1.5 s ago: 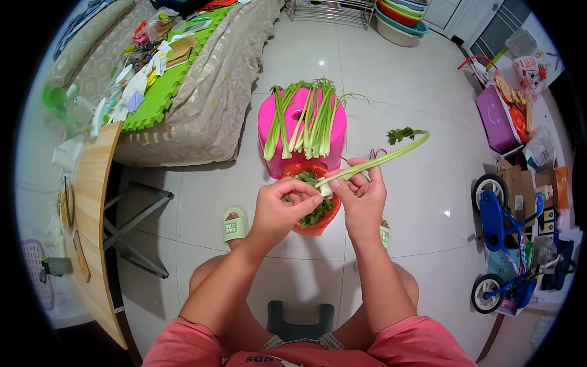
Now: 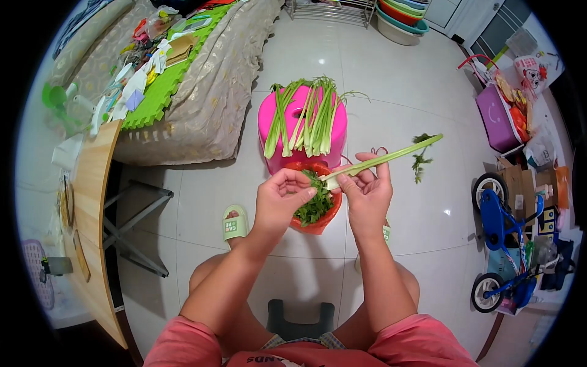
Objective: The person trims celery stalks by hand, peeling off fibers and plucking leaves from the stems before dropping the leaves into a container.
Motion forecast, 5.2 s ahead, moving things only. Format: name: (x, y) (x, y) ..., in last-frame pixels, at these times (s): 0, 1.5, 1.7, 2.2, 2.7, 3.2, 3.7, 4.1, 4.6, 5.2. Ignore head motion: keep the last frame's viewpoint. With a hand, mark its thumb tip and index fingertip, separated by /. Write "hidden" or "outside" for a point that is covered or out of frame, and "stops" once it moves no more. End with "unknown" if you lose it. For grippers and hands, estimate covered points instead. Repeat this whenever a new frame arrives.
leafy celery stalk: (385, 158) (349, 206) (327, 209) (322, 216) (333, 222) (340, 214) (336, 208) stops
left hand: (310, 184)/(310, 181) (328, 225)/(332, 225) (311, 182)/(315, 187) (326, 211)/(327, 205) (317, 200)/(315, 200) (314, 190)/(317, 191) (315, 201)/(306, 176) (314, 198)/(303, 174) (317, 204)/(307, 175) (319, 205)/(307, 184)
right hand: (343, 173)/(358, 155) (357, 177)/(350, 174) (319, 215)/(320, 211) (326, 230)/(317, 212) (325, 214)/(324, 214) (335, 202)/(333, 203) (330, 204)/(330, 201) (329, 207)/(328, 204) (328, 204)/(328, 202) (324, 203)/(324, 207)

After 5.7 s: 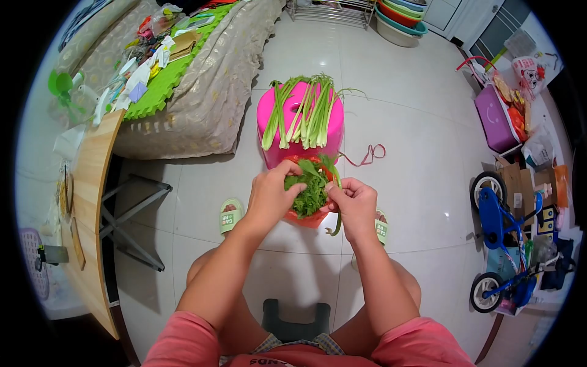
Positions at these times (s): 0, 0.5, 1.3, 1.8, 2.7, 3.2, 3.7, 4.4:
left hand: (298, 183)/(295, 171) (311, 184)/(318, 169) (311, 181)/(309, 177) (309, 173)/(305, 170) (317, 190)/(315, 182) (305, 175)/(303, 168) (315, 186)/(320, 173) (313, 181)/(312, 174)

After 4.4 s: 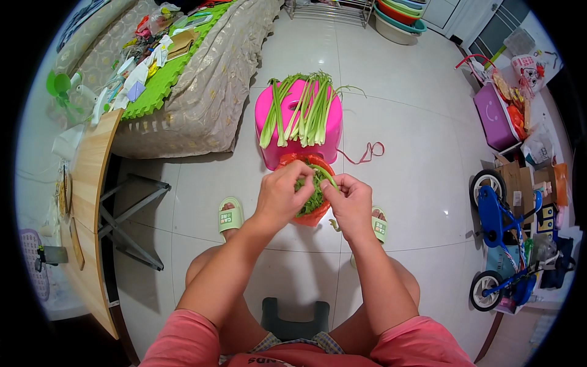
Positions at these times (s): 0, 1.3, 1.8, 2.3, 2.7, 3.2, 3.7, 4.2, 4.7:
leafy celery stalk: (335, 186) (321, 204) (324, 211) (321, 188) (318, 188) (319, 189) (320, 191) (322, 193) (338, 191)
left hand: (310, 179)/(309, 171) (319, 195)/(320, 192) (314, 196)/(316, 186) (304, 173)/(303, 178) (302, 170)/(301, 176) (313, 178)/(312, 179) (318, 181)/(316, 183) (300, 168)/(300, 178) (233, 153)/(247, 146)
right hand: (325, 183)/(323, 187) (320, 206)/(318, 204) (323, 198)/(323, 198) (323, 185)/(323, 186) (317, 188)/(318, 188) (316, 184)/(318, 186) (320, 184)/(321, 188) (323, 181)/(319, 187) (342, 175)/(337, 177)

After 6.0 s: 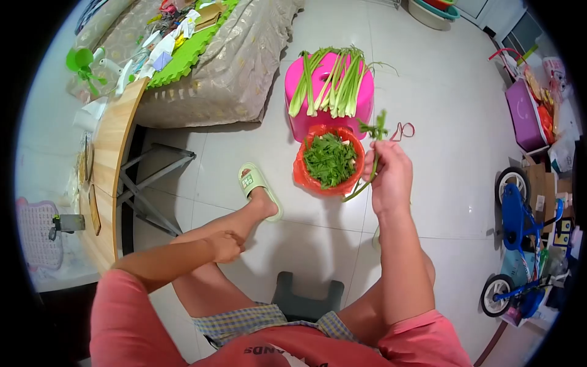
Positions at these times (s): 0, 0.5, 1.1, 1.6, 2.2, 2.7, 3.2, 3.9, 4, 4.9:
leafy celery stalk: (375, 165) (365, 166) (353, 173) (354, 168) (352, 167) (356, 166) (349, 166) (355, 169) (358, 169) (339, 155)
left hand: (246, 252)/(240, 248) (280, 232)/(275, 238) (343, 159)/(344, 160) (342, 149)/(338, 155) (342, 147)/(343, 155) (338, 142)/(348, 154) (332, 150)/(333, 148) (329, 155)/(328, 157) (319, 157)/(318, 150) (333, 146)/(335, 147)
right hand: (382, 143)/(376, 146) (369, 147)/(364, 149) (355, 155)/(349, 157) (354, 153)/(351, 157) (349, 155)/(347, 157) (353, 150)/(350, 154) (346, 152)/(347, 156) (354, 154)/(353, 157) (358, 151)/(355, 155) (338, 160)/(330, 167)

